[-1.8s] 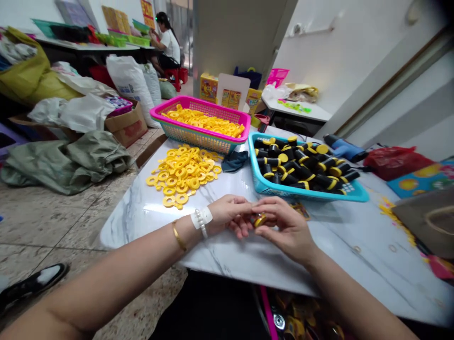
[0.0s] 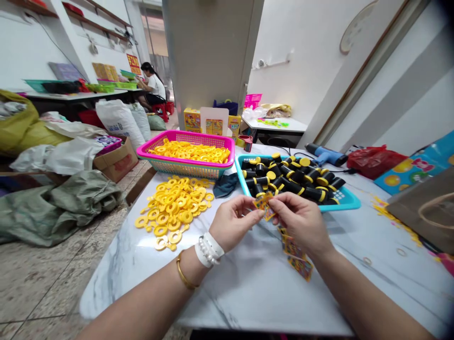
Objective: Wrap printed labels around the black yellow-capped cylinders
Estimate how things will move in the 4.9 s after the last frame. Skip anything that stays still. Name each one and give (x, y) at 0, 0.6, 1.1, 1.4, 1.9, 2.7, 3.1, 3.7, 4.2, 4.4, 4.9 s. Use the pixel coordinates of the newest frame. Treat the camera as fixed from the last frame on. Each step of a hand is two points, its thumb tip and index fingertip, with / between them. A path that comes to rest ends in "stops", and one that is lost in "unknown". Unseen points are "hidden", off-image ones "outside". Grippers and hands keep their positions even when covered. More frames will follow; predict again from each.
black yellow-capped cylinder: hidden hidden hidden hidden hidden (291, 183) (268, 205) (272, 212) (272, 215) (278, 213) (263, 222)
yellow printed label sleeve: (265, 205) (268, 211) (254, 208) (259, 210) (256, 212) (257, 210) (252, 204) (258, 209) (260, 212) (269, 213) (260, 221)
left hand: (267, 211)/(261, 209) (267, 214)/(266, 213) (258, 203)/(257, 209) (261, 206)/(260, 208) (260, 207)/(257, 211) (258, 205)/(256, 209) (253, 200)/(249, 202) (259, 203)/(254, 210) (261, 204)/(257, 212) (265, 208)/(258, 203) (278, 226)/(271, 218)
right hand: (267, 201)/(269, 209) (274, 208)/(270, 218) (273, 200)/(272, 206) (281, 197)/(275, 189) (276, 198)/(277, 196) (288, 193)/(282, 193) (272, 206)/(270, 199) (273, 219)/(276, 209) (274, 220)/(274, 209) (278, 221)/(283, 209) (269, 230)/(268, 215)

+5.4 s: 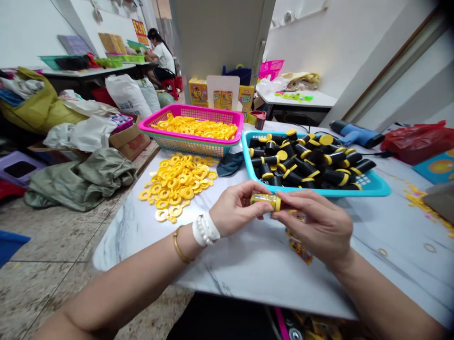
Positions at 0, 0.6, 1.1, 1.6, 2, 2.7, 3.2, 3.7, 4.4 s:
black yellow-capped cylinder: (267, 202) (263, 195) (272, 211) (262, 222) (265, 199) (265, 201) (261, 214) (266, 213) outside
yellow printed label sleeve: (264, 202) (261, 194) (270, 209) (259, 220) (263, 198) (263, 200) (260, 213) (265, 212) outside
left hand: (275, 203)/(272, 198) (272, 203)/(271, 195) (274, 199)/(266, 206) (273, 196)/(264, 212) (266, 186)/(258, 200) (274, 204)/(272, 198) (266, 186)/(257, 211) (271, 197)/(264, 210) (293, 236)/(275, 233)
right hand: (272, 211)/(273, 197) (269, 204)/(269, 201) (279, 217)/(280, 206) (271, 227)/(267, 220) (271, 212)/(275, 191) (276, 199)/(269, 206) (269, 218)/(272, 213) (271, 220)/(272, 220) outside

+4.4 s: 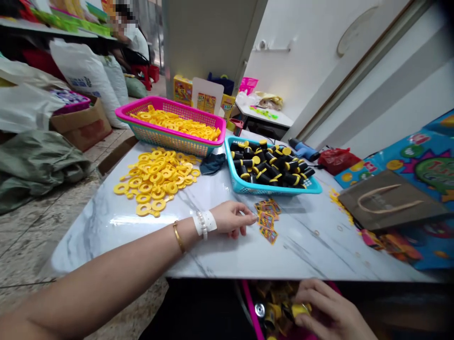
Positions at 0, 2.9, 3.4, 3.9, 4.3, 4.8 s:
black yellow-capped cylinder: hidden hidden hidden (237, 230) (250, 221) (247, 222)

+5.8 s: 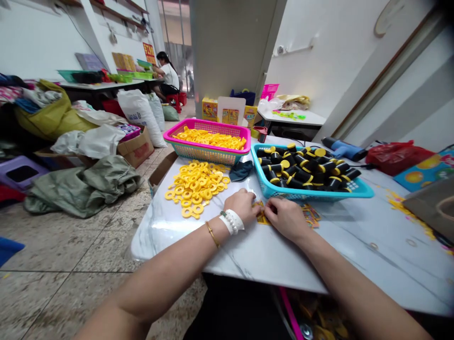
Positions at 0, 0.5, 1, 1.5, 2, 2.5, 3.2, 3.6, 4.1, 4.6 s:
black yellow-capped cylinder: (286, 222) (288, 220) (285, 221) (286, 215) (293, 212) (285, 218) (289, 232) (288, 231) (292, 222) (288, 222)
yellow printed label sleeve: (260, 207) (267, 212) (271, 204) (275, 200) (268, 198) (270, 201) (269, 220) (265, 223) (272, 201) (272, 204)
left hand: (260, 206)/(254, 202) (271, 214)/(265, 211) (274, 202)/(263, 210) (270, 192)/(266, 204) (274, 193)/(268, 200) (278, 198)/(270, 204) (268, 228)/(273, 224) (263, 221)/(269, 210) (268, 198)/(260, 215) (275, 199)/(268, 206)
right hand: (267, 206)/(268, 212) (270, 209)/(267, 211) (272, 203)/(275, 215) (281, 195)/(279, 208) (283, 200)/(277, 194) (274, 204)/(273, 211) (267, 228)/(268, 232) (267, 225)/(267, 225) (273, 204)/(276, 210) (271, 205)/(269, 209)

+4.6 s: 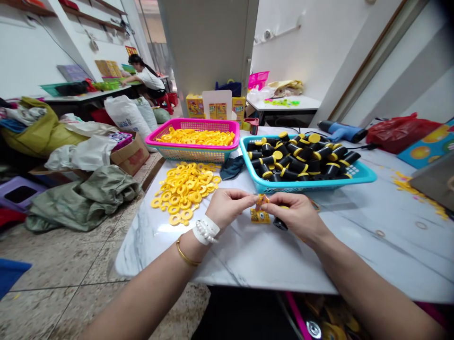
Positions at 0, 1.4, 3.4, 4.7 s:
black yellow-capped cylinder: (281, 220) (280, 218) (274, 190) (269, 204)
yellow printed label sleeve: (262, 202) (261, 195) (246, 190) (253, 199)
left hand: (263, 197)/(257, 205) (258, 191)/(248, 200) (250, 188)/(246, 193) (265, 202)/(259, 203)
right hand: (261, 204)/(260, 208) (263, 201)/(264, 204) (270, 201)/(263, 187) (263, 209)/(259, 196)

